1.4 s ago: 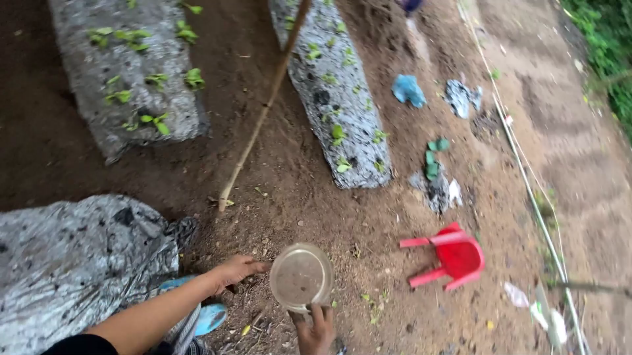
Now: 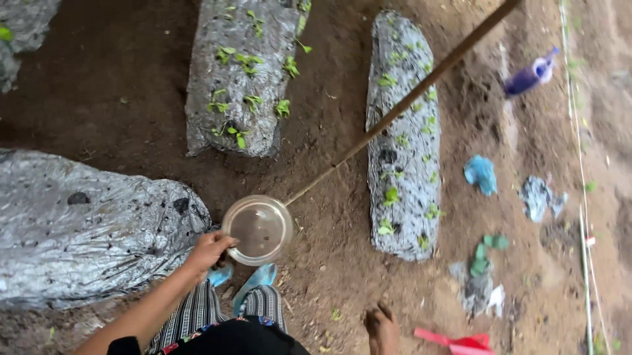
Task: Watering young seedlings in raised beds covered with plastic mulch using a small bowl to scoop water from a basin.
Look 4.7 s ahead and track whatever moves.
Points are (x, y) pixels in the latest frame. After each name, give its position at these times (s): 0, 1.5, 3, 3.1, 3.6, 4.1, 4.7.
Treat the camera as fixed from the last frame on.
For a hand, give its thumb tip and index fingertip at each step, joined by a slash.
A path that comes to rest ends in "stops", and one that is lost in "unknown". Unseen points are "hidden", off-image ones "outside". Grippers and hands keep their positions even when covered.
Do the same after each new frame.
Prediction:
small clear plastic bowl: (257, 230) (7, 98) outside outside outside outside outside
left hand: (235, 242)/(236, 245) outside/(16, 124) outside outside outside outside outside
right hand: (375, 310)/(378, 304) (281, 111)/(285, 117) outside outside outside outside outside

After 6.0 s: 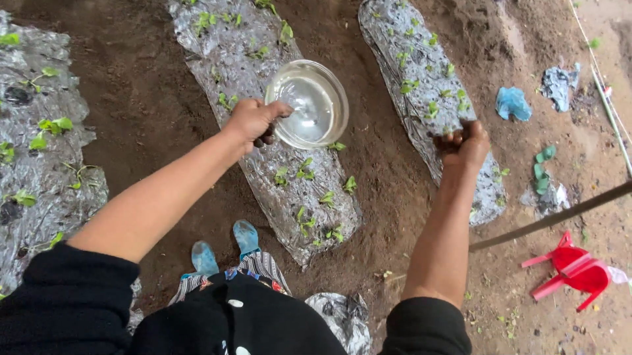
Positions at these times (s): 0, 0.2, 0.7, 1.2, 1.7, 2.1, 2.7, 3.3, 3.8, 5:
small clear plastic bowl: (307, 105) (305, 120) (337, 185) (328, 172) (271, 134) (267, 164) (295, 147) outside (220, 0) outside
left hand: (292, 109)/(273, 119) (289, 123)/(272, 132) (330, 194)/(316, 189) (315, 179)/(302, 180) (256, 137)/(239, 147) (253, 166)/(243, 170) (288, 157)/(274, 156) outside (200, 5)/(197, 16) outside
right hand: (467, 120)/(465, 135) (433, 169)/(441, 168) (373, 199)/(373, 204) (347, 175)/(345, 189) (415, 135)/(416, 144) (403, 215)/(405, 217) (327, 174)/(323, 182) outside/(329, 5) (391, 78)/(380, 91) outside

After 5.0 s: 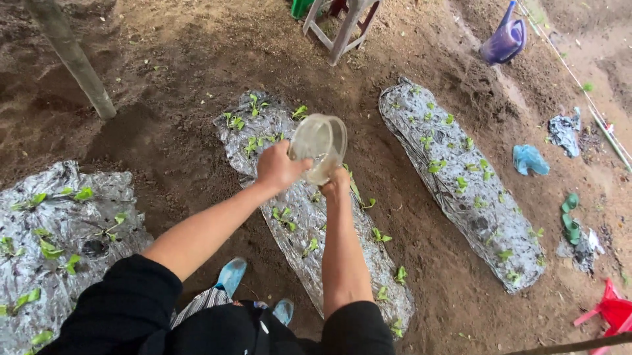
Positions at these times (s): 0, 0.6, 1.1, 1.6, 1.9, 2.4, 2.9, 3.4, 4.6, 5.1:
small clear plastic bowl: (319, 149) (261, 99) (318, 185) (261, 191) (104, 195) outside outside outside outside outside
left hand: (319, 164)/(296, 162) (240, 101)/(243, 115) (298, 186)/(293, 192) (224, 206)/(233, 210) (92, 211)/(103, 211) outside outside outside outside outside
right hand: (330, 155)/(325, 157) (408, 91)/(385, 88) (350, 206)/(348, 197) (282, 204)/(285, 195) (135, 201)/(136, 174) outside outside outside outside outside

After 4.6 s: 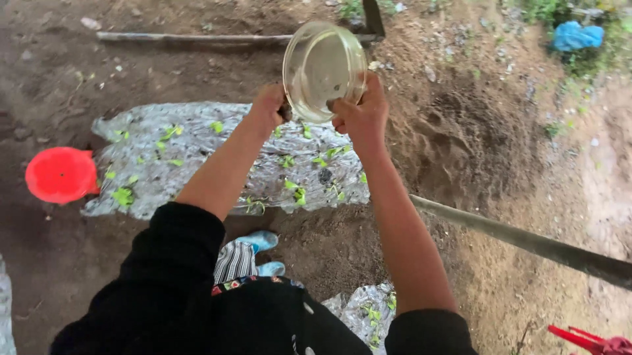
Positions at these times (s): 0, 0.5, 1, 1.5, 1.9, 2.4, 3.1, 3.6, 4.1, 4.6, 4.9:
small clear plastic bowl: (325, 72) (267, 59) (410, 63) (424, 122) (494, 112) (532, 180) outside outside outside outside outside
left hand: (294, 85)/(293, 93) (256, 76)/(260, 82) (349, 75)/(346, 67) (372, 125)/(371, 135) (445, 103)/(444, 116) (411, 91)/(407, 88) (336, 172)/(331, 186) outside outside outside outside
right hand: (335, 102)/(349, 80) (281, 89)/(299, 72) (413, 97)/(434, 84) (427, 146)/(448, 134) (500, 136)/(511, 138) (541, 203)/(529, 201) outside outside outside outside outside

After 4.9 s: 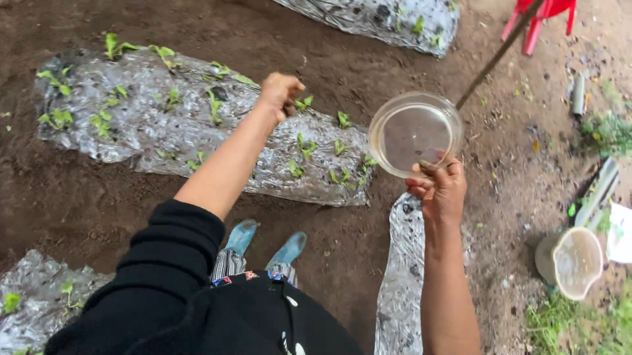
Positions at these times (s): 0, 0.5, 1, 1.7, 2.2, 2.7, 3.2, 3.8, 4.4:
small clear plastic bowl: (416, 135) (451, 175) (502, 266) outside outside outside outside outside outside
left hand: (303, 87)/(294, 90) (414, 157)/(408, 166) (431, 159)/(427, 168) (439, 317)/(430, 318) outside outside outside outside outside
right hand: (425, 164)/(438, 158) (452, 198)/(475, 185) (526, 302)/(511, 289) outside outside outside outside outside outside

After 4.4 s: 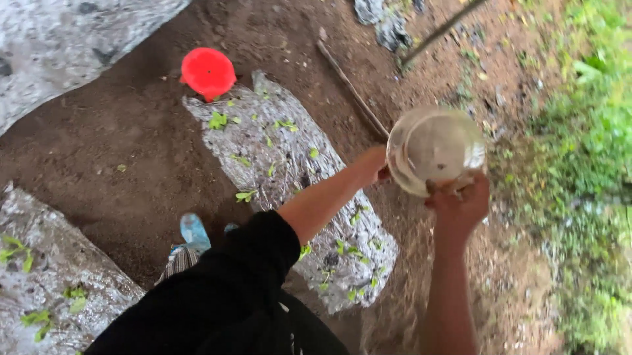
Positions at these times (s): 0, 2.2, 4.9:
small clear plastic bowl: (436, 153) (114, 105) outside
left hand: (394, 157)/(395, 162) outside outside
right hand: (437, 183)/(469, 179) (134, 106)/(129, 96) outside

